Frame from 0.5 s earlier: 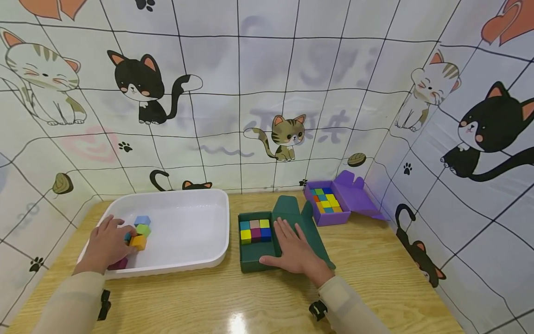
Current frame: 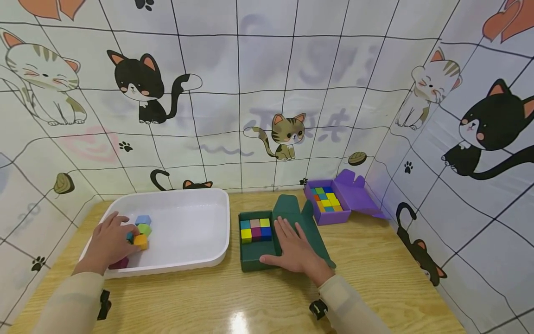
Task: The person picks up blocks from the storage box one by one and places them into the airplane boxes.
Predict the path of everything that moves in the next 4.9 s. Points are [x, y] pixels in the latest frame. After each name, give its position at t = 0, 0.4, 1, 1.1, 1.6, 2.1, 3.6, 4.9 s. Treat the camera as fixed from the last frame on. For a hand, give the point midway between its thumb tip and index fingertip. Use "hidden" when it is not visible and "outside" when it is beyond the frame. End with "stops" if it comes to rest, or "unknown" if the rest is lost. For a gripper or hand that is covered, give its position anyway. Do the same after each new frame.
orange cube: [141, 241] [151, 231] [181, 221] [189, 220] [237, 218] [248, 231] [248, 238] [246, 241]
left hand: [141, 244] [153, 235] [181, 226] [189, 224] [237, 220] [250, 232] [252, 238] [133, 240]

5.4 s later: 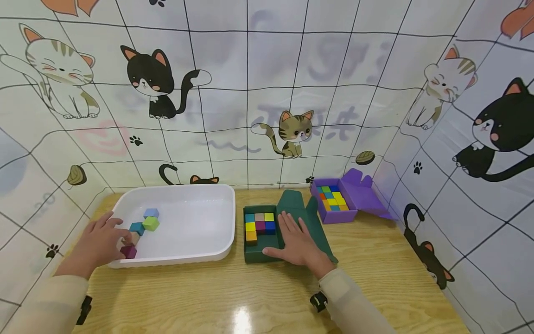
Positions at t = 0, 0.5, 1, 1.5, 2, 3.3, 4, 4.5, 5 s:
magenta cube: [129, 251] [129, 250] [132, 248] [150, 234] [196, 221] [261, 228] [263, 232] stops
left hand: [130, 253] [129, 252] [131, 251] [151, 237] [195, 224] [264, 231] stops

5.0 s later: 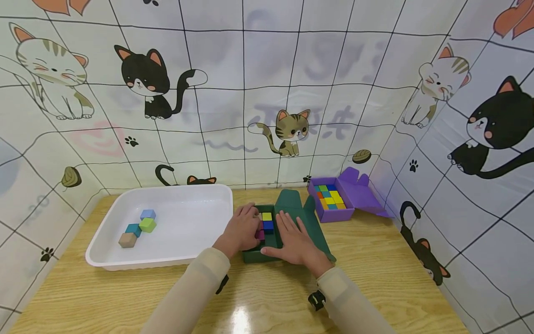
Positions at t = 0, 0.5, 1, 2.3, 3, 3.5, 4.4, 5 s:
tan cube: [128, 240] [128, 240] [128, 240] hidden [129, 239] [129, 242] [132, 243] [151, 233]
left hand: [262, 234] [261, 232] [260, 235] [160, 227] [131, 243] [129, 245] [132, 246] [152, 235]

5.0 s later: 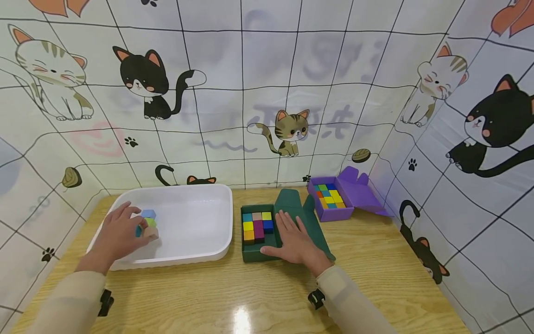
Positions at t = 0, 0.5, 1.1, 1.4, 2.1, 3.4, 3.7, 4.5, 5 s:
tan cube: [150, 233] [177, 224] [210, 218] [225, 217] [260, 225] [270, 233] stops
left hand: [152, 235] [178, 227] [212, 220] [228, 219] [262, 226] [271, 234] [270, 232] [229, 217] [168, 219]

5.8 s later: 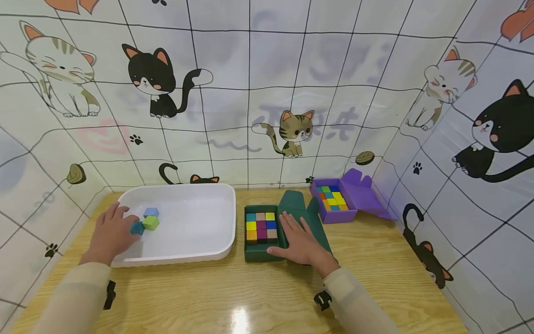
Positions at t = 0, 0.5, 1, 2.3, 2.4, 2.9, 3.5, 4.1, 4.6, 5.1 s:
teal cube: [137, 227] [137, 229] [137, 235] [180, 219] [189, 218] [232, 220] [253, 233] [254, 238] stops
left hand: [141, 229] [137, 230] [137, 237] [180, 223] [189, 222] [235, 222] [256, 235] [256, 239] [254, 242] [252, 241]

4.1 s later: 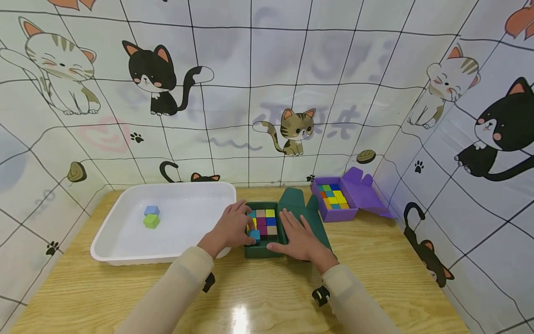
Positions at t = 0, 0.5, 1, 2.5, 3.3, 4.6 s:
left hand: [257, 237] [255, 240] [253, 240] [157, 219] [155, 221] [146, 227]

